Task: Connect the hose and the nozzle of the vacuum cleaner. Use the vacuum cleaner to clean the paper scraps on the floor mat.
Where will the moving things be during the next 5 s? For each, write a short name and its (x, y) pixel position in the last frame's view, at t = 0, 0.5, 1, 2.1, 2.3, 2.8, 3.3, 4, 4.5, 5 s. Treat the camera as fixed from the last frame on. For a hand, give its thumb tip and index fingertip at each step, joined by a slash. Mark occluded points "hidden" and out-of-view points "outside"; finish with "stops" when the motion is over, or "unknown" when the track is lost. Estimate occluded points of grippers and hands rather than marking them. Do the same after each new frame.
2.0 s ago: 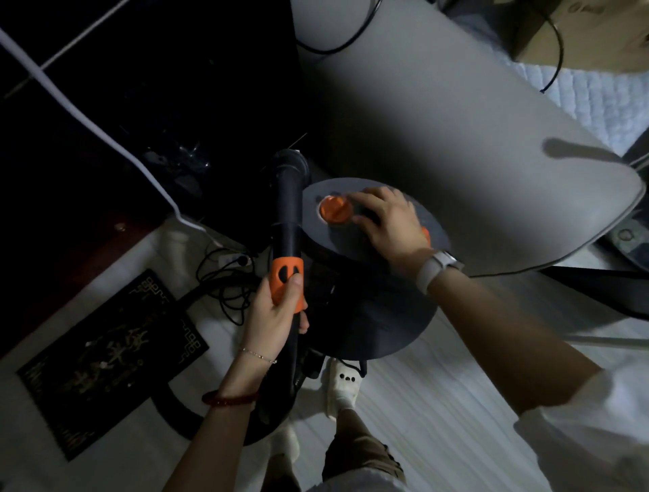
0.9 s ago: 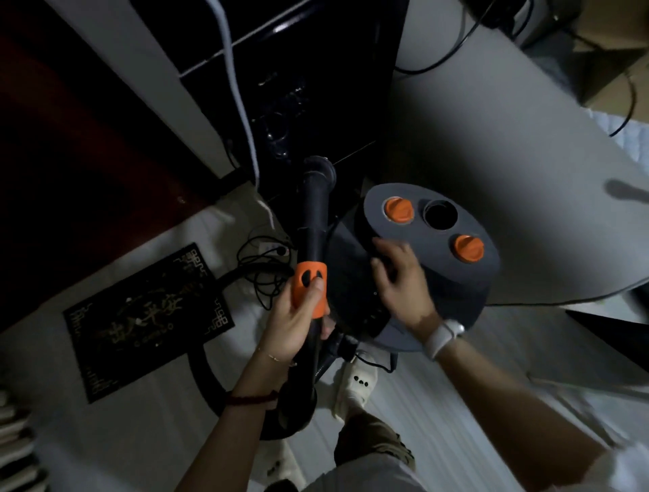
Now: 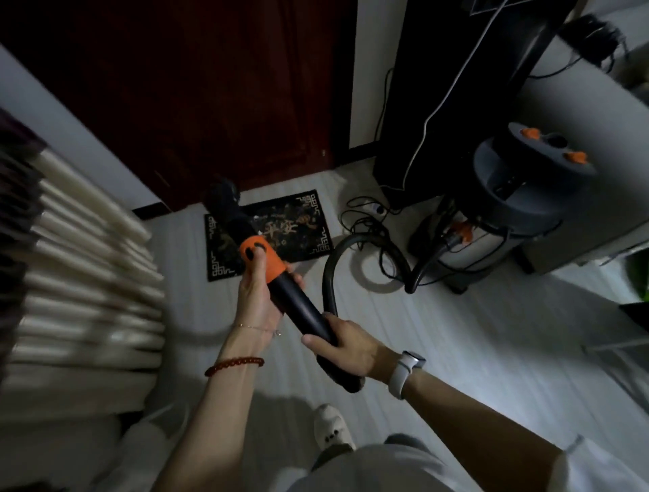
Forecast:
black vacuum hose with orange collar and nozzle: (262, 258) (336, 486) (251, 394) (279, 180) (300, 171) (270, 199) (266, 202) (221, 191) (271, 219) (299, 247)
left hand: (262, 242)/(280, 251) (341, 457)/(363, 473) (262, 381)/(274, 393) (244, 228)/(247, 228) (257, 237)/(260, 239) (233, 240)/(234, 242) (215, 252)/(221, 261) (215, 251)/(214, 258) (257, 273)/(260, 271) (263, 252)/(263, 244)
right hand: (300, 338)/(317, 336) outside (296, 470)/(323, 450) (294, 206)/(303, 200) (293, 203)/(301, 204) (262, 212)/(263, 214) (242, 211)/(252, 217) (215, 207)/(216, 208) (264, 237)/(267, 233) (295, 261)/(299, 259)

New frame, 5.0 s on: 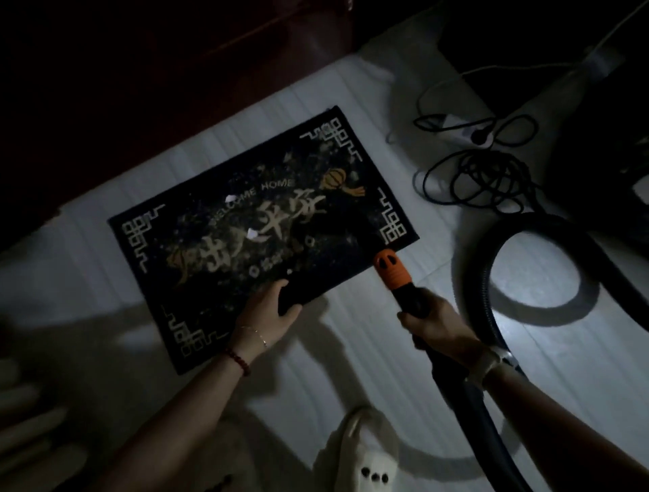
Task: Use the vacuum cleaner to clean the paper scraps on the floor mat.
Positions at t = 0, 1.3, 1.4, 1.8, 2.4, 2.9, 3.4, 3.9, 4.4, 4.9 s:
black vacuum hose with orange collar and nozzle: (391, 270) (395, 241) (399, 246) (389, 224) (403, 242) (406, 255) (395, 251) (362, 229) (341, 239) (378, 194)
black floor mat with gold lettering: (260, 233) (249, 218) (252, 214) (251, 211) (251, 208) stops
left hand: (300, 301)/(287, 275) (310, 275)/(305, 230) (305, 274)/(303, 228) (305, 274)/(303, 229) (308, 268)/(303, 224) (308, 269)/(296, 220) (309, 268)/(294, 219) (302, 267)/(285, 216) (296, 268)/(271, 212) (296, 268)/(270, 214)
right hand: (399, 315)/(403, 304) (387, 252)/(405, 233) (391, 256)/(409, 237) (372, 222)/(388, 219) (392, 240)/(414, 230) (396, 257)/(415, 240) (384, 251)/(403, 236) (352, 235)/(370, 214) (332, 242)/(347, 219) (365, 195)/(381, 188)

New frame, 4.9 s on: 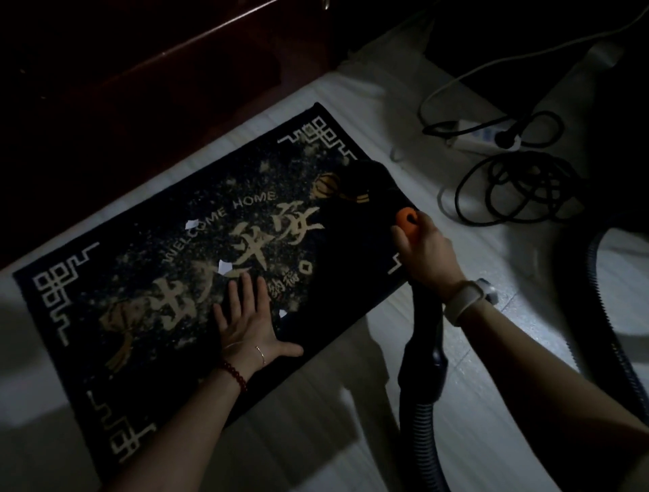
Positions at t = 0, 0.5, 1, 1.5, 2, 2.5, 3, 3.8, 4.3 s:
black vacuum hose with orange collar and nozzle: (408, 223) (362, 257) (366, 246) (378, 231) (374, 230) (419, 210) (407, 171) (397, 182) (408, 166)
black floor mat with gold lettering: (228, 267) (229, 268) (228, 268) (227, 267) (230, 266) (232, 263) (208, 258) (216, 263) (215, 262)
left hand: (305, 348)/(257, 273) (304, 350)/(257, 273) (304, 349)/(256, 274) (304, 348)/(256, 273) (303, 348)/(257, 273) (259, 269)/(234, 214) (268, 249)/(249, 207) (292, 280)/(258, 220) (289, 279)/(259, 219)
right hand: (391, 227)/(408, 215) (349, 264)/(365, 233) (355, 256)/(371, 220) (364, 238)/(383, 211) (363, 240)/(380, 212) (406, 218)/(422, 223) (392, 184)/(410, 152) (384, 184)/(394, 170) (395, 169)/(408, 154)

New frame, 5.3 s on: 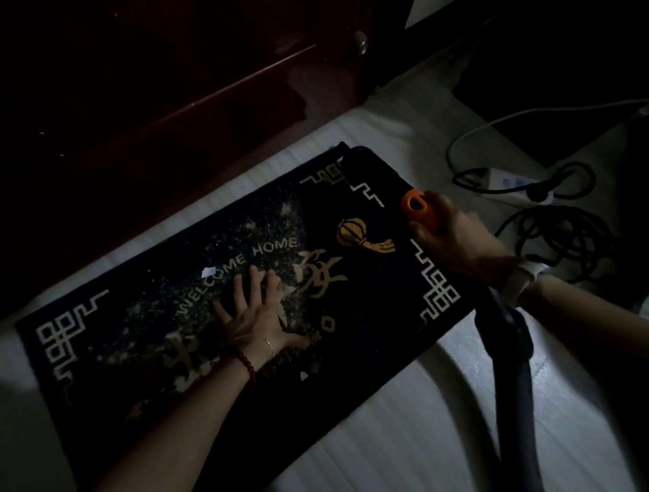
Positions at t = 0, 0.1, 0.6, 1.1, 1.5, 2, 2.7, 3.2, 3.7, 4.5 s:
black vacuum hose with orange collar and nozzle: (418, 209) (413, 195) (404, 192) (380, 194) (388, 191) (418, 210) (413, 277) (420, 290) (459, 314) (433, 382)
black floor mat with gold lettering: (235, 315) (235, 315) (235, 313) (237, 313) (236, 312) (235, 312) (255, 288) (257, 293) (263, 291) (265, 289)
left hand: (311, 338)/(271, 268) (312, 338)/(270, 268) (312, 338)/(269, 267) (314, 341)/(271, 270) (317, 339)/(269, 268) (312, 338)/(272, 268) (323, 300)/(281, 242) (324, 306)/(290, 252) (281, 421)/(258, 351) (283, 420)/(262, 357)
right hand: (411, 219)/(420, 187) (405, 206)/(416, 175) (393, 195)/(395, 186) (366, 197)/(374, 188) (377, 195)/(386, 183) (405, 215)/(408, 204) (399, 295)/(418, 266) (417, 317)/(430, 308) (449, 341)/(465, 339) (429, 422)/(441, 358)

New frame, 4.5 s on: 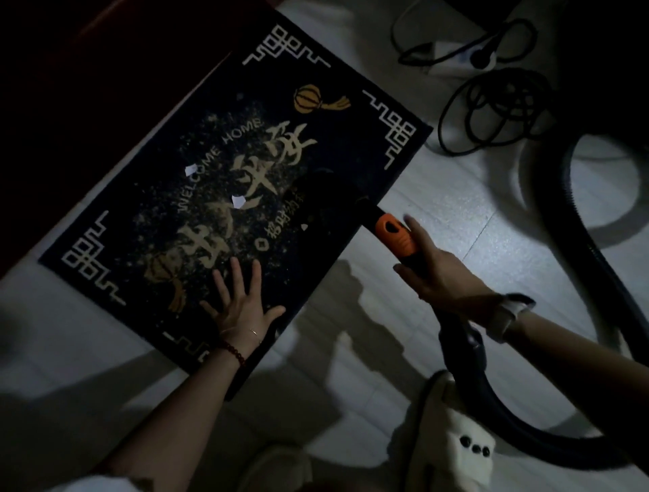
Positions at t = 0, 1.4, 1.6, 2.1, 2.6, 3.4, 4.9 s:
black vacuum hose with orange collar and nozzle: (394, 235) (405, 266) (361, 344) (331, 372) (317, 370) (283, 396) (362, 224)
left hand: (285, 302)/(254, 259) (255, 354)/(221, 304) (254, 354)/(222, 304) (249, 357)/(186, 320) (239, 369)/(179, 324) (226, 383)/(160, 334) (237, 361)/(174, 323)
right hand: (395, 265)/(399, 216) (391, 280)/(406, 250) (352, 364)/(358, 318) (326, 395)/(326, 343) (313, 393)/(310, 340) (282, 419)/(276, 362) (351, 238)/(365, 215)

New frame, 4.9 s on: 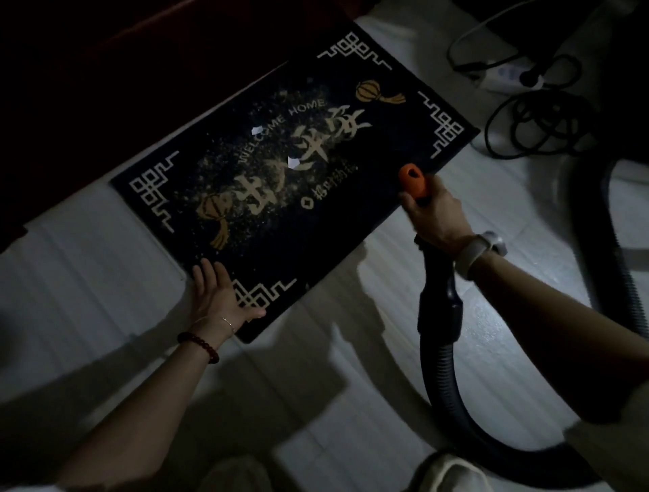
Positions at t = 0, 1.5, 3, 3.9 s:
black vacuum hose with orange collar and nozzle: (413, 182) (466, 174) (383, 145) (366, 198)
left hand: (266, 309)/(214, 261) (265, 308)/(221, 251) stops
right hand: (402, 191)/(416, 176) (450, 182)/(467, 178) (370, 155)/(385, 142) (355, 212)/(368, 183)

